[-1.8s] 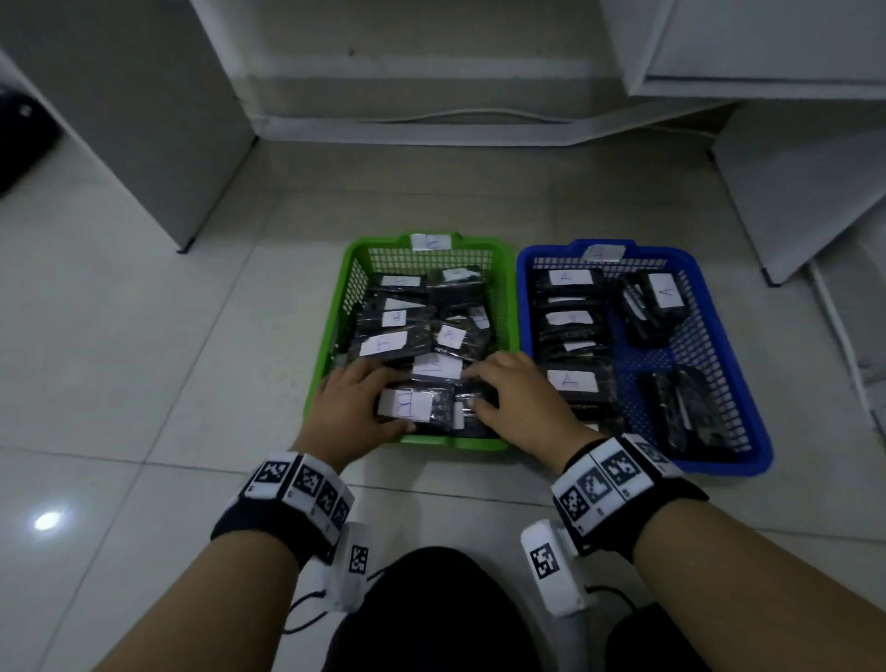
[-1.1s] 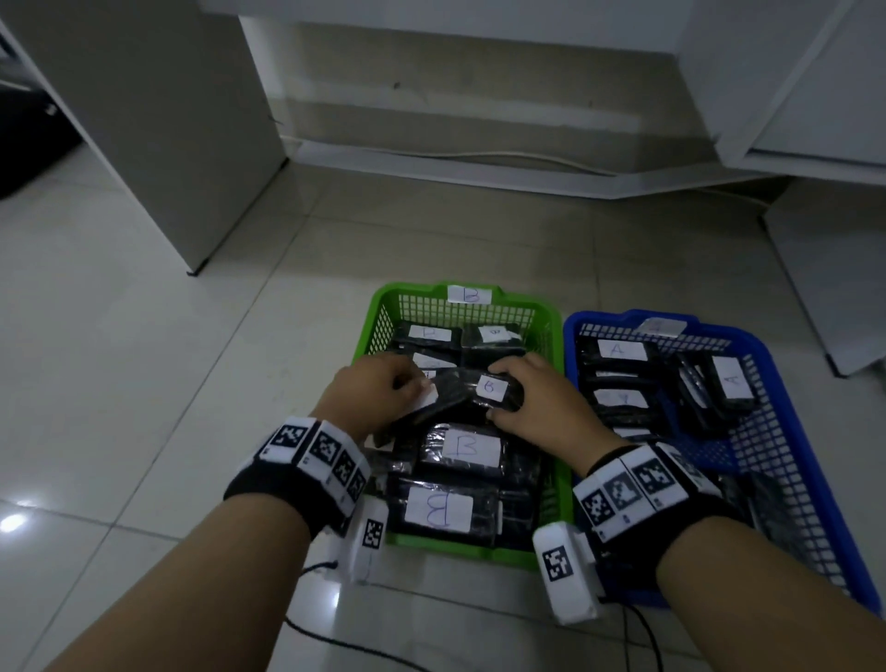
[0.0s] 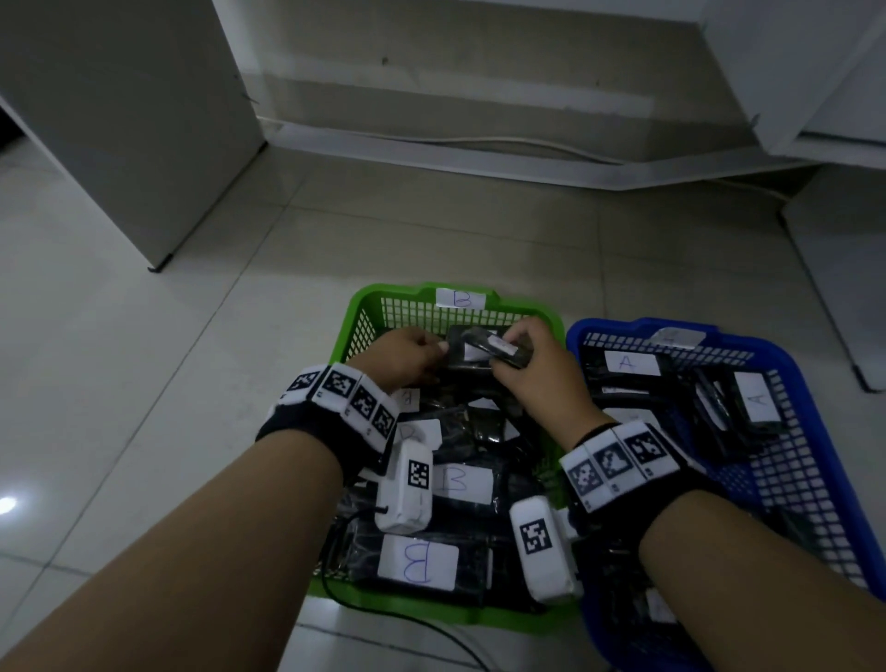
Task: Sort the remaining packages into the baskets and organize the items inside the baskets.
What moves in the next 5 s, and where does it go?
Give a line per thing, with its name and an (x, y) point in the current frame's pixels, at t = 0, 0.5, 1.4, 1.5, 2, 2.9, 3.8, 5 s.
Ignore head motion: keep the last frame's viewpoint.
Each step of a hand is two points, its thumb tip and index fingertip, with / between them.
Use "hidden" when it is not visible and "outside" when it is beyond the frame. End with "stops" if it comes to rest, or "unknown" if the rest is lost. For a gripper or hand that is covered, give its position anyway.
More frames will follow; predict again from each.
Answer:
slim black package with a small B label: (480, 420) (480, 420) (480, 420) (480, 420) (480, 420) (480, 420) (480, 420) (466, 373)
black package with a wide B label: hidden hidden hidden hidden (541, 317) (501, 354) (489, 362) (504, 338)
bunch of black packages with white labels: (485, 349) (461, 338) (428, 341) (436, 340) (447, 338) (411, 344) (415, 342) (415, 352)
left hand: (453, 345)/(450, 358) (446, 351)/(434, 315) (428, 338)/(401, 308) (434, 336)/(408, 306) (447, 332)/(424, 298) (467, 366)/(473, 348) (446, 362)/(455, 356) (385, 331)/(391, 318)
right hand: (494, 363)/(506, 347) (468, 341)/(480, 316) (491, 379)/(491, 371) (500, 360)/(492, 353) (571, 302)/(567, 288) (508, 355)/(513, 331) (485, 395)/(492, 334) (485, 375)/(464, 357)

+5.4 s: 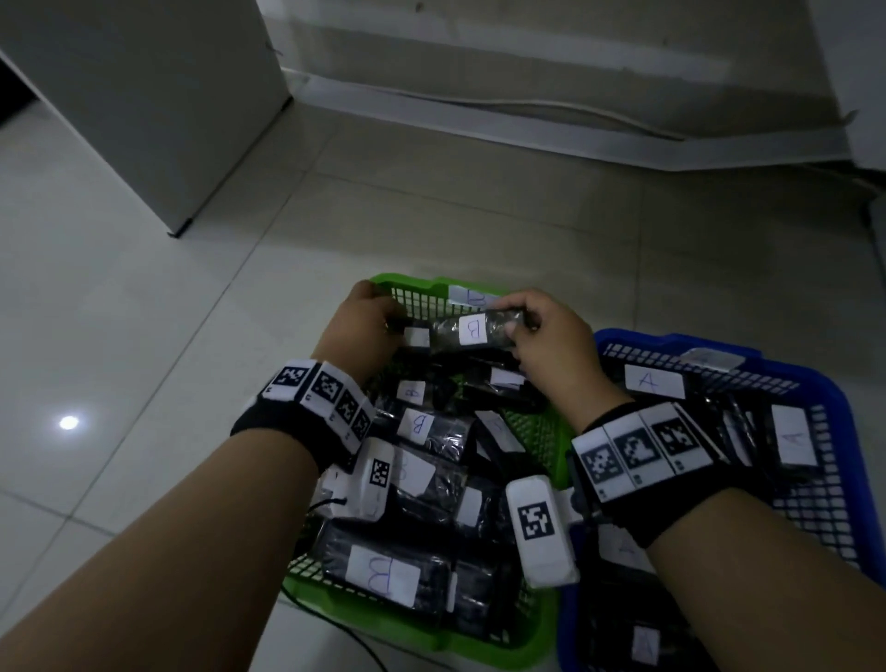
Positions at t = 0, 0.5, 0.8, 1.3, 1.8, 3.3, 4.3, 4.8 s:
slim black package with a small B label: (475, 330) (418, 324) stops
small square black package labelled B: (411, 391) (411, 391) (411, 391) (411, 391) (411, 391) (432, 386) (430, 374) (381, 353)
glossy black package with a small B label: (426, 430) (426, 430) (426, 430) (443, 405) (475, 410) (487, 394) (423, 443) (449, 399)
left hand: (396, 337)/(399, 311) (375, 354)/(392, 345) (369, 380)/(395, 355) (397, 412)/(404, 369) (419, 442)/(402, 449) (425, 411)/(429, 365) (423, 387)/(420, 372) (360, 325)/(374, 322)
right hand: (511, 325)/(493, 309) (455, 341)/(442, 327) (442, 352)/(425, 351) (452, 414)/(462, 407) (480, 429)/(503, 416) (504, 404)/(515, 378) (447, 444)/(423, 398) (461, 407)/(467, 358)

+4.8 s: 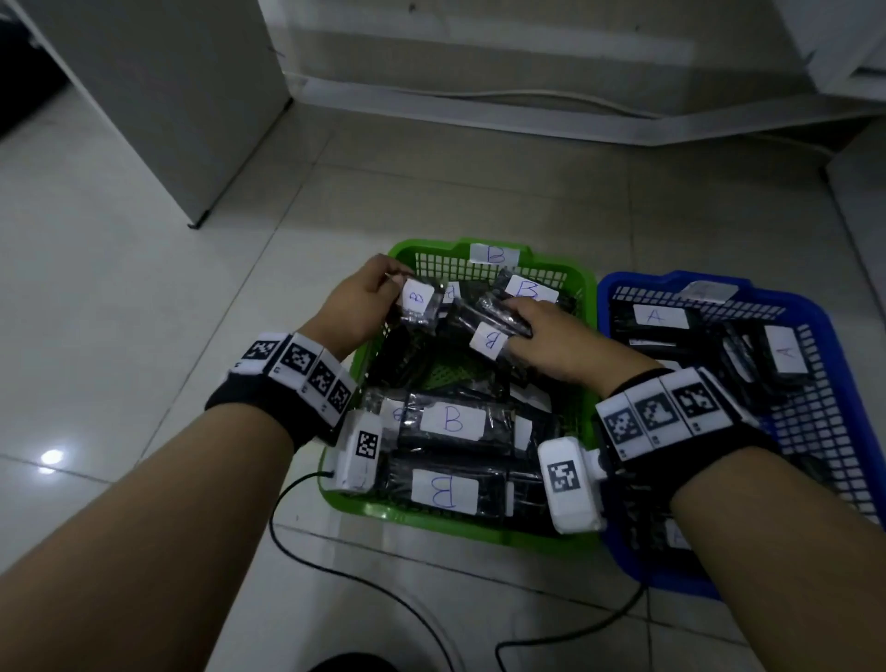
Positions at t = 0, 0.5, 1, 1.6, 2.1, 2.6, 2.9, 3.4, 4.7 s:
small square black package labelled B: (419, 301) (434, 418) stops
glossy black package with a small B label: (485, 337) (466, 337) (447, 347) (430, 348) (432, 358) (432, 358) (432, 358) (432, 358) (439, 345)
shiny black package with a striped B label: hidden (401, 335) (395, 289) (387, 283) stops
left hand: (400, 275)/(410, 275) (417, 355)/(384, 320) (413, 311)/(381, 294) (397, 295)/(374, 287) (395, 295)/(371, 292) stops
right hand: (496, 343)/(495, 304) (485, 349)/(489, 309) (464, 356)/(472, 320) (451, 344)/(443, 325) (436, 336)/(437, 330) (454, 334)/(433, 292) (461, 319)/(459, 277) (454, 311)/(454, 307) (453, 355)/(467, 337)

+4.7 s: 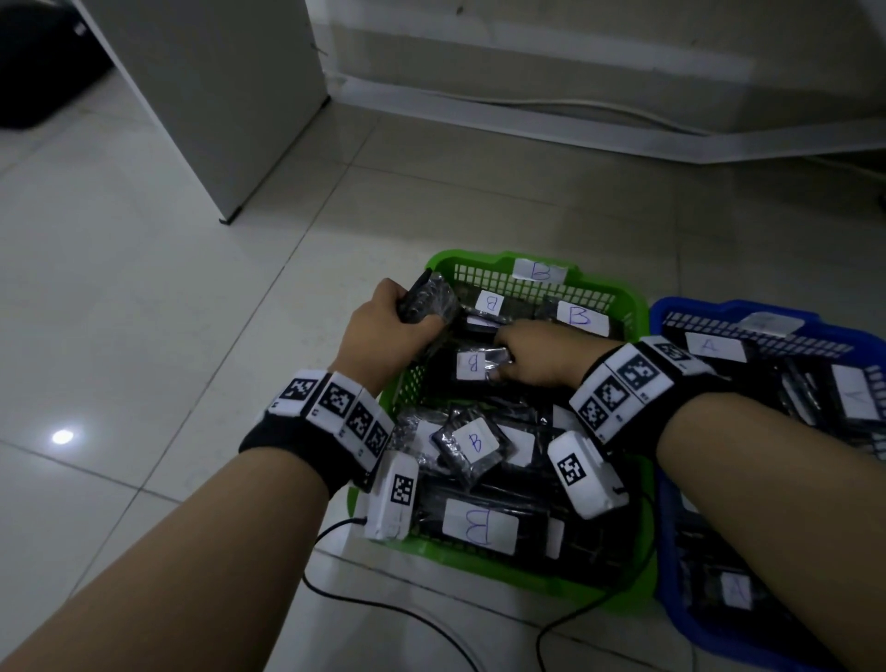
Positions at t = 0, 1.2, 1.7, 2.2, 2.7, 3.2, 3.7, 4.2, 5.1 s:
long black package with a white label: hidden (571, 469) (571, 469) (571, 469) (571, 469) (571, 469) (571, 469) (571, 469) (579, 436)
small square black package labelled B: (472, 442) (472, 442) (472, 442) (472, 442) (472, 442) (469, 438) (446, 424) (443, 430) (465, 430)
glossy black package with a small B label: (476, 363) (478, 345) hidden hidden hidden hidden hidden hidden hidden
shiny black package with a striped B label: (428, 299) (429, 302) (493, 318) (490, 333) (503, 317) (485, 320) stops
flat black package with a white label: hidden hidden (577, 426) (577, 426) (569, 424) (581, 392) (533, 450) (584, 456) (572, 476)
left hand: (436, 314)/(411, 308) (438, 315)/(412, 308) (482, 346)/(482, 310) (467, 356)/(465, 324) (499, 358)/(484, 343) (493, 475)/(484, 416) (466, 446)/(450, 407) (464, 448)/(438, 409) (489, 461)/(466, 394)
right hand: (491, 374)/(504, 355) (491, 385)/(495, 386) (503, 355)/(505, 300) (524, 361)/(502, 336) (580, 433)/(555, 400) (575, 388)/(573, 374) (524, 470)/(514, 421) (572, 464)/(568, 433) (563, 440)/(568, 423)

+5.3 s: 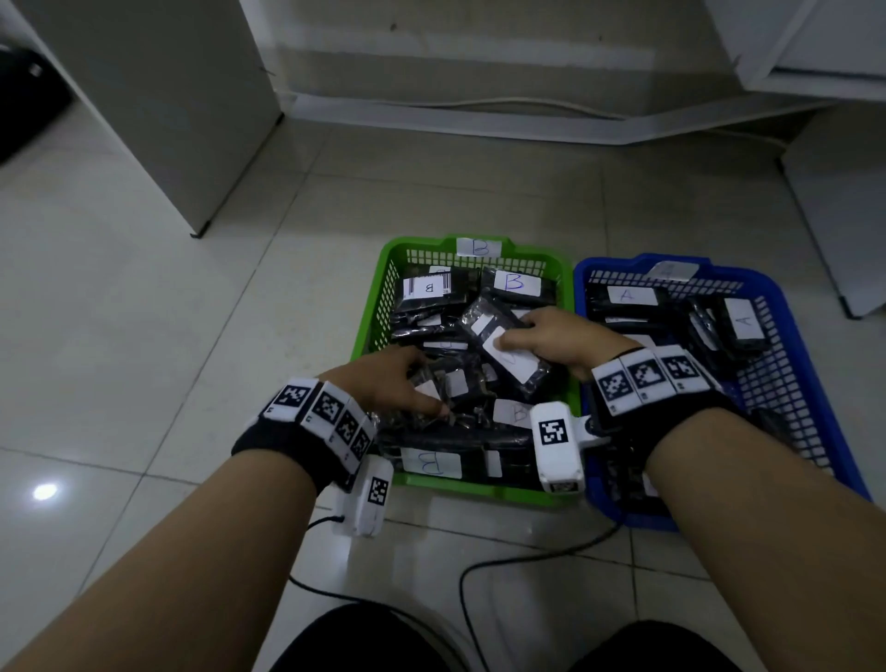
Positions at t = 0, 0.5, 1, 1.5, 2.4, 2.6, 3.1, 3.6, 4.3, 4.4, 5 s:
large black package with a bold B label: (433, 463) (433, 463) (433, 463) (433, 463) (433, 463) (433, 463) (433, 463) (433, 463) (424, 453) (435, 439) (495, 438)
long black package with a white label: (505, 346) (489, 374) (495, 355) (493, 355) (504, 356) (492, 358) (497, 352) (498, 349) (510, 359) stops
black plastic-wrapped package labelled B: (455, 381) (412, 318) (425, 333) (431, 343) (440, 359) (440, 358) hidden hidden hidden hidden hidden
small square black package labelled B: (426, 388) (388, 338) (393, 343) (425, 342) (415, 374) (419, 376) (426, 367) (427, 349) (409, 378) (406, 380) (441, 400)
left hand: (444, 411)/(426, 365) (412, 350)/(383, 316) (417, 356)/(395, 322) (446, 360)/(428, 338) (430, 350)/(427, 334) (427, 347)/(429, 341) (426, 414)/(429, 341) (427, 386)/(434, 322) (415, 416)/(404, 347) (413, 417)/(401, 349) (472, 415)/(450, 391)
right hand: (492, 347)/(501, 352) (468, 364)/(486, 383) (477, 349)/(488, 361) (478, 352)/(490, 366) (492, 349)/(490, 329) (480, 359)/(486, 334) (489, 389)/(493, 337) (495, 378)/(501, 331) (466, 461)/(469, 421) (473, 448)/(476, 417) (485, 458)/(486, 420)

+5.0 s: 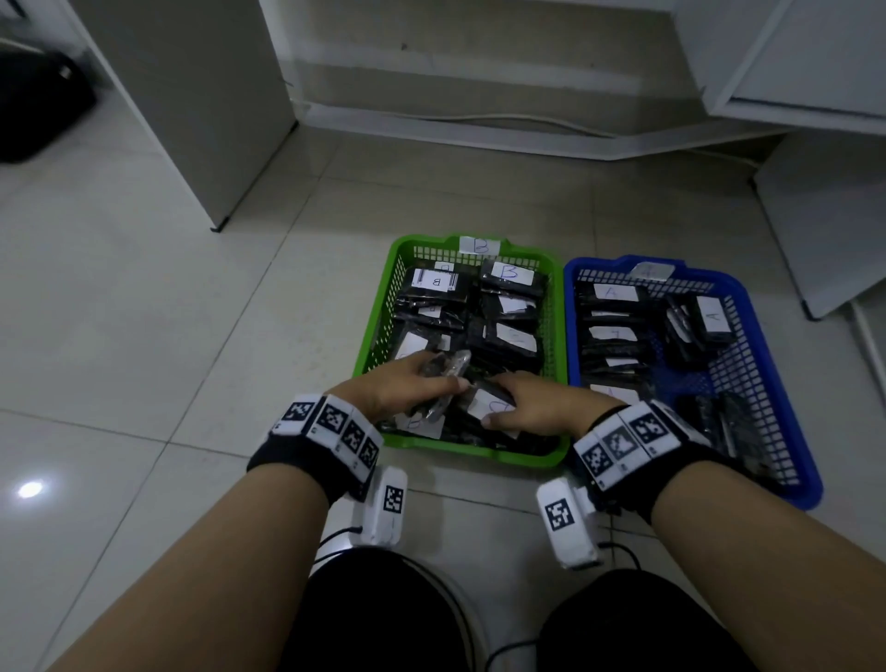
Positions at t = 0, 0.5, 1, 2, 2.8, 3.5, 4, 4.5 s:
large black package with a bold B label: (491, 409) (485, 424) (506, 366) (507, 346) (507, 354) (508, 352) (509, 342) (459, 359)
small square black package labelled B: (446, 371) (418, 333) (438, 344) (430, 320) (421, 310) stops
black package with a faint B label: (437, 389) (437, 389) (437, 389) (437, 389) (444, 387) (434, 378) (427, 389) (414, 375)
left hand: (472, 383)/(452, 368) (434, 360)/(406, 311) (434, 383)/(426, 319) (425, 350)/(409, 296) (427, 404)/(439, 391) (425, 428)/(428, 404) (427, 385)/(427, 361) (389, 385)/(404, 381)
right hand: (482, 426)/(483, 396) (481, 443)/(482, 401) (500, 383)/(505, 356) (494, 357)/(503, 339) (495, 361)/(500, 348) (499, 360)/(501, 348) (498, 354)/(499, 343) (444, 369)/(448, 361)

